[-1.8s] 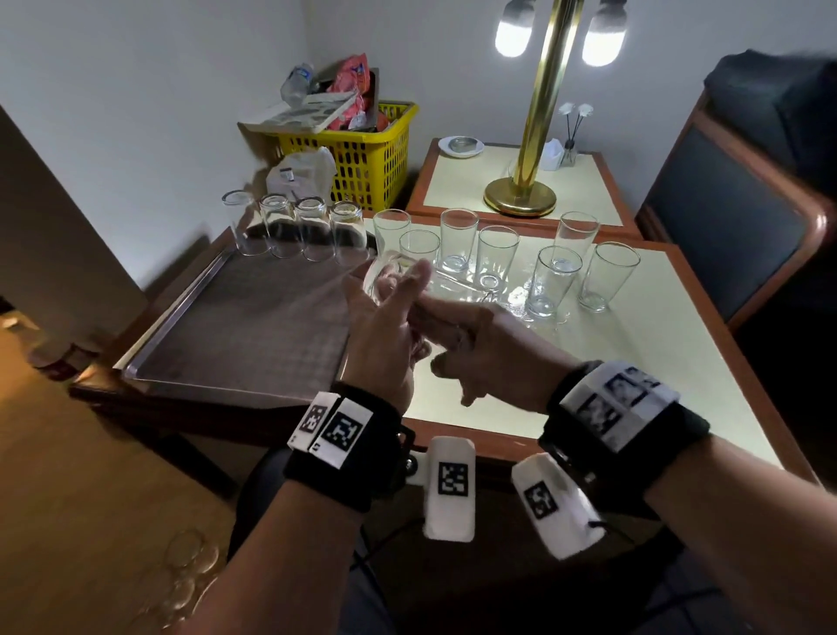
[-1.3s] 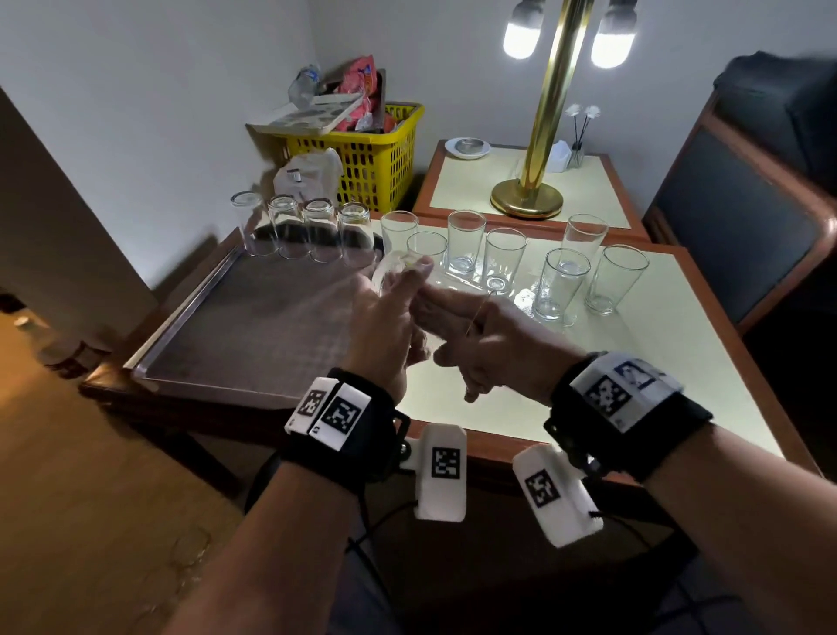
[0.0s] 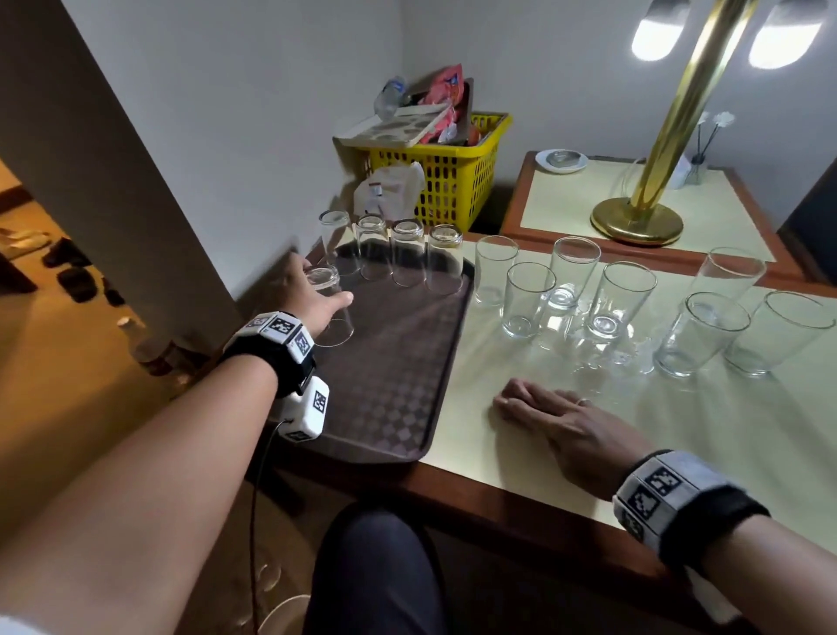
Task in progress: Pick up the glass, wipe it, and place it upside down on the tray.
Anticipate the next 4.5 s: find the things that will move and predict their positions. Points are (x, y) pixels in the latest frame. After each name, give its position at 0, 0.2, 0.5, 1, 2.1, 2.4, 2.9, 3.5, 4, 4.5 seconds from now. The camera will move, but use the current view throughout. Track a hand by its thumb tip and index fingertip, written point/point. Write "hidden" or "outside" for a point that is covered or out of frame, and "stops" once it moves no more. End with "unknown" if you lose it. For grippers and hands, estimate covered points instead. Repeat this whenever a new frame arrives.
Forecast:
clear drinking glass: (328, 306) (332, 304) (331, 304) (331, 280) (300, 301) stops
clear drinking glass: (527, 300) (527, 300) (527, 300) (527, 300) (527, 300) (527, 300) (527, 300) (504, 324) (601, 424) (617, 412)
small pinkish cloth: (514, 391) (512, 391) (511, 391) (510, 390) (512, 391) (522, 398) (553, 404) (566, 410) (656, 407) (689, 407)
left hand: (348, 295)/(309, 270) (351, 297)/(315, 270) (347, 295)/(313, 258) (356, 300)/(332, 245) (322, 312)/(302, 278) (332, 315)/(300, 277) (534, 307)/(491, 284) (523, 269)/(508, 291) (639, 399)/(613, 401) (617, 356)/(625, 392)
right hand: (554, 429)/(497, 393) (521, 450)/(498, 396) (516, 458)/(505, 395) (515, 458)/(502, 394) (518, 458)/(501, 393) (537, 443)/(513, 398) (575, 449)/(540, 411) (597, 429)/(572, 414) (671, 427)/(646, 406) (691, 410)/(682, 371)

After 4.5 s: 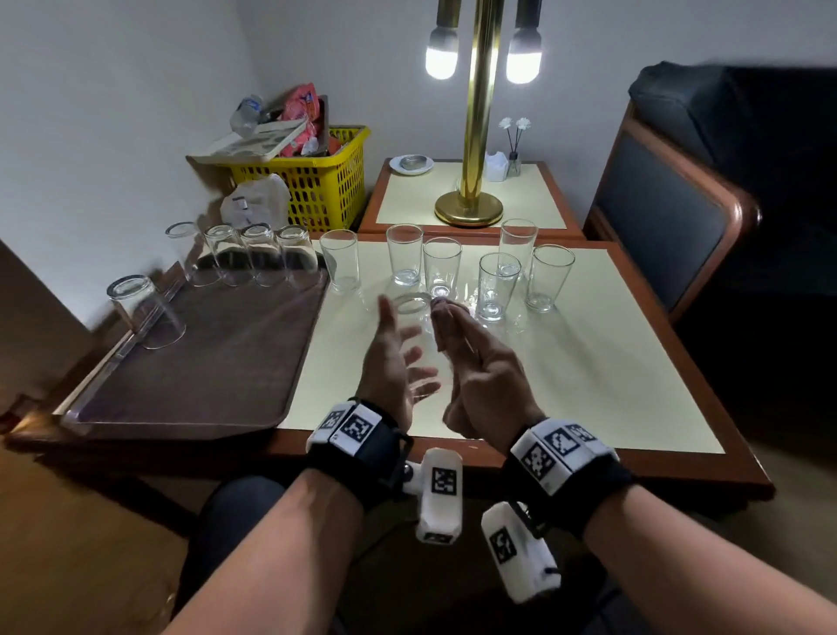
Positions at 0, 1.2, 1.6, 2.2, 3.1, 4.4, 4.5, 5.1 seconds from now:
clear drinking glass: (421, 347) (411, 354) (424, 376) (413, 382) (432, 380) (420, 370) (390, 369) (396, 369)
small pinkish cloth: (443, 325) (431, 343) (443, 334) (429, 337) (455, 341) (440, 325) (399, 350) (415, 348)
left hand: (397, 299)/(424, 331) (396, 300)/(421, 339) (425, 334)/(427, 353) (410, 341)/(417, 366) (427, 342)/(433, 363) (418, 332)/(420, 355) (365, 312)/(402, 345) (375, 312)/(405, 347)
right hand: (442, 326)/(437, 301) (442, 334)/(423, 326) (442, 320)/(426, 324) (435, 329)/(421, 339) (451, 322)/(434, 331) (441, 311)/(422, 322) (411, 341)/(393, 329) (420, 336)/(403, 342)

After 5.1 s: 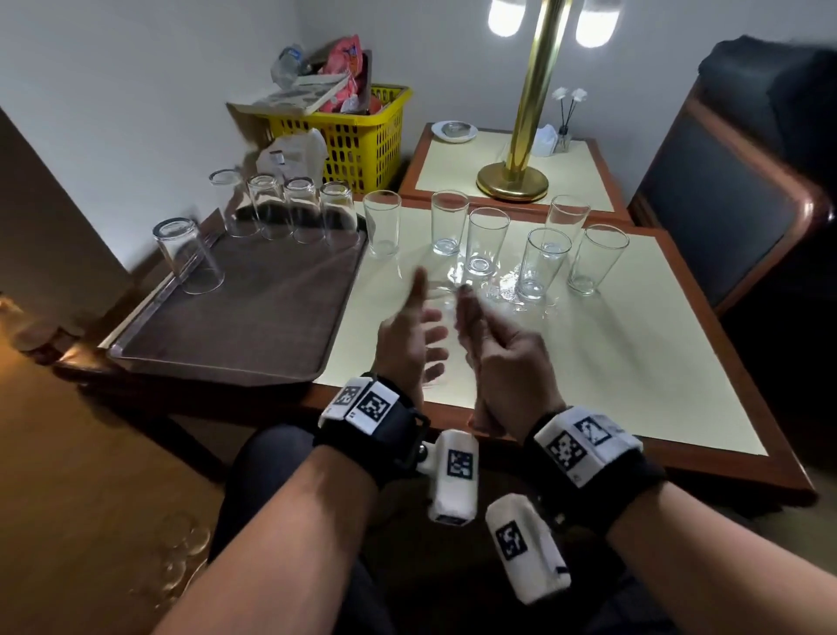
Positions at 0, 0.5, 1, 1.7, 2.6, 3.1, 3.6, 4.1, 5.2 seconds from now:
clear drinking glass: (443, 334) (482, 351) (448, 337) (477, 356) (481, 368) (454, 337) (482, 345) (480, 365) (441, 346)
small pinkish cloth: (466, 314) (513, 310) (468, 323) (501, 307) (504, 319) (481, 328) (511, 319) (494, 299) (454, 323)
left hand: (428, 274)/(451, 314) (480, 318)/(475, 334) (434, 290)/(452, 323) (481, 322)/(469, 329) (484, 327)/(480, 343) (444, 281)/(460, 321) (497, 293)/(479, 319) (500, 319)/(480, 329) (482, 341)/(422, 292)
right hand: (473, 303)/(453, 307) (511, 293)/(491, 304) (475, 314)/(460, 300) (502, 300)/(489, 290) (503, 309)/(485, 320) (489, 320)/(474, 312) (513, 311)/(491, 310) (500, 300)/(482, 288) (455, 314)/(444, 314)

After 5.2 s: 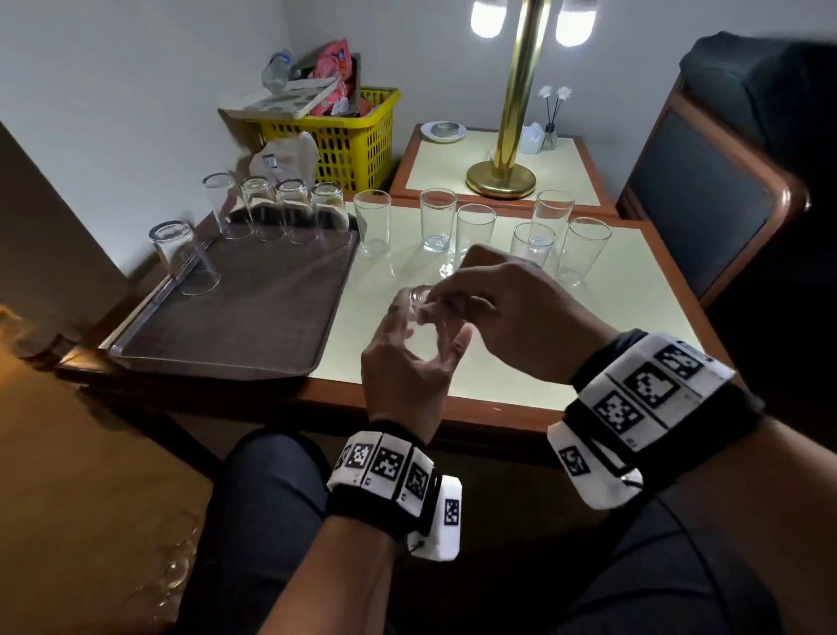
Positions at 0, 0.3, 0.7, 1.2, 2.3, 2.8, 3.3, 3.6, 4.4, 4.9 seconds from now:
clear drinking glass: (429, 335) (432, 340) (467, 341) (458, 350) (452, 339) (458, 323) (451, 314) (446, 310) (448, 308) (458, 299)
small pinkish cloth: (438, 310) (439, 307) (484, 301) (469, 309) (441, 346) (452, 330) (451, 332) (448, 331) (455, 333) (461, 321)
left hand: (468, 329)/(409, 284) (472, 333)/(422, 296) (504, 332)/(446, 291) (494, 324)/(448, 303) (423, 302)/(425, 320) (443, 283)/(427, 295) (461, 286)/(426, 292) (458, 283)/(417, 289) (456, 283)/(421, 290) (456, 269)/(421, 277)
right hand: (439, 302)/(429, 302) (433, 306)/(423, 313) (469, 298)/(467, 301) (481, 301)/(462, 306) (478, 380)/(425, 328) (483, 367)/(421, 314) (455, 380)/(420, 315) (460, 366)/(412, 315) (453, 374)/(417, 307) (474, 362)/(425, 297)

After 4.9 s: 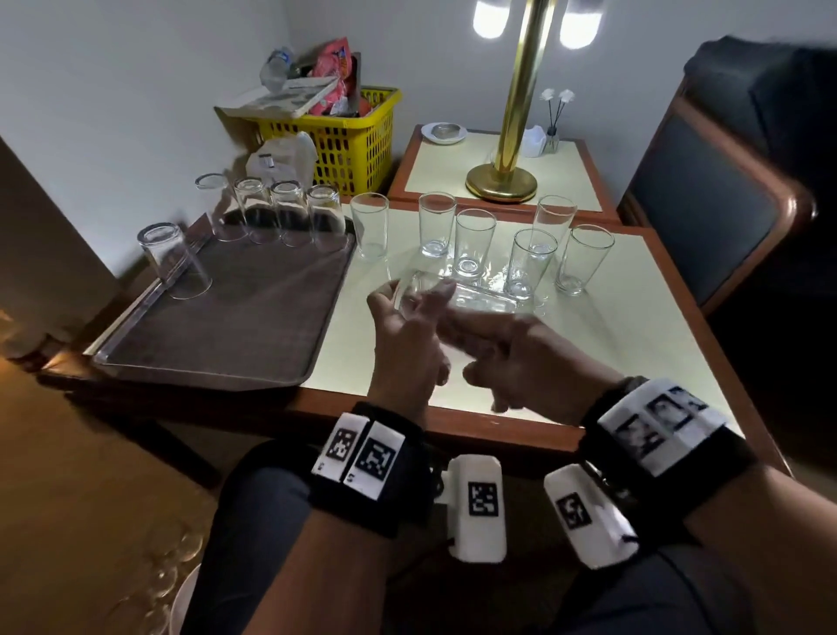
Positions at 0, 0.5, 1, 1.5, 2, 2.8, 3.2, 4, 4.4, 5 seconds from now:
clear drinking glass: (455, 312) (464, 341) (455, 349) (460, 337) (457, 335) (437, 340) (432, 344) (429, 347) (432, 333) (432, 338)
small pinkish cloth: (458, 335) (459, 343) (457, 367) (451, 345) (451, 337) (434, 342) (433, 359) (437, 366) (437, 351) (436, 340)
left hand: (453, 280)/(417, 288) (454, 301)/(426, 310) (450, 309)/(421, 311) (443, 293)/(423, 310) (437, 284)/(421, 307) (422, 296)/(402, 310) (422, 300)/(404, 314) (430, 315)/(402, 319) (430, 303)/(404, 309) (422, 300)/(400, 307)
right hand: (471, 377)/(420, 309) (486, 386)/(412, 339) (456, 410)/(414, 335) (467, 386)/(421, 318) (483, 369)/(408, 324) (465, 383)/(393, 332) (448, 407)/(394, 333) (437, 412)/(399, 343) (439, 403)/(401, 326) (460, 389)/(389, 330)

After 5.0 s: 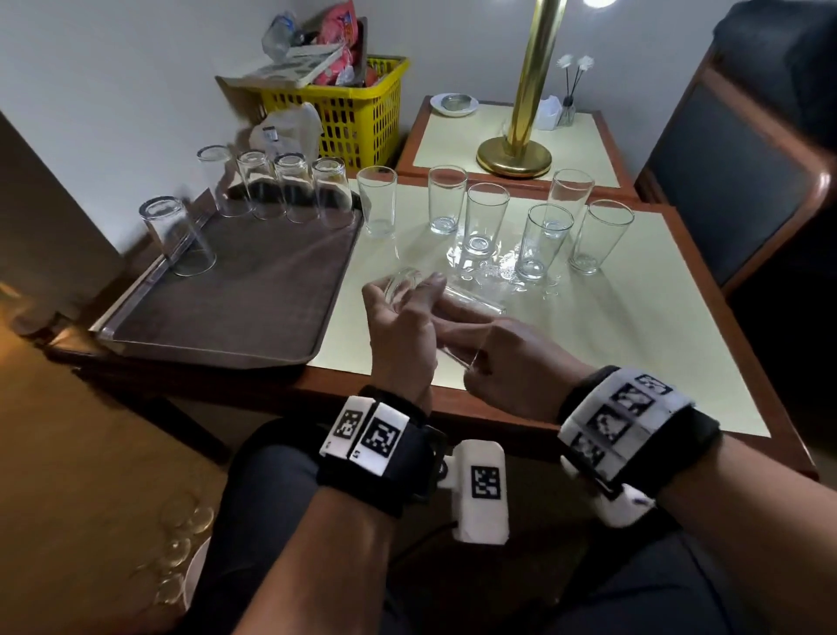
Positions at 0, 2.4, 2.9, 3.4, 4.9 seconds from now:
clear drinking glass: (445, 314) (222, 243) (216, 234) (229, 236) (229, 236)
clear drinking glass: (541, 242) (541, 242) (541, 242) (541, 242) (500, 319)
small pinkish cloth: (447, 318) hidden hidden (571, 349) (547, 292)
left hand: (433, 276)/(410, 283) (253, 273)/(215, 211) (254, 268)/(214, 209) (493, 210)/(470, 215) (512, 302)/(485, 297)

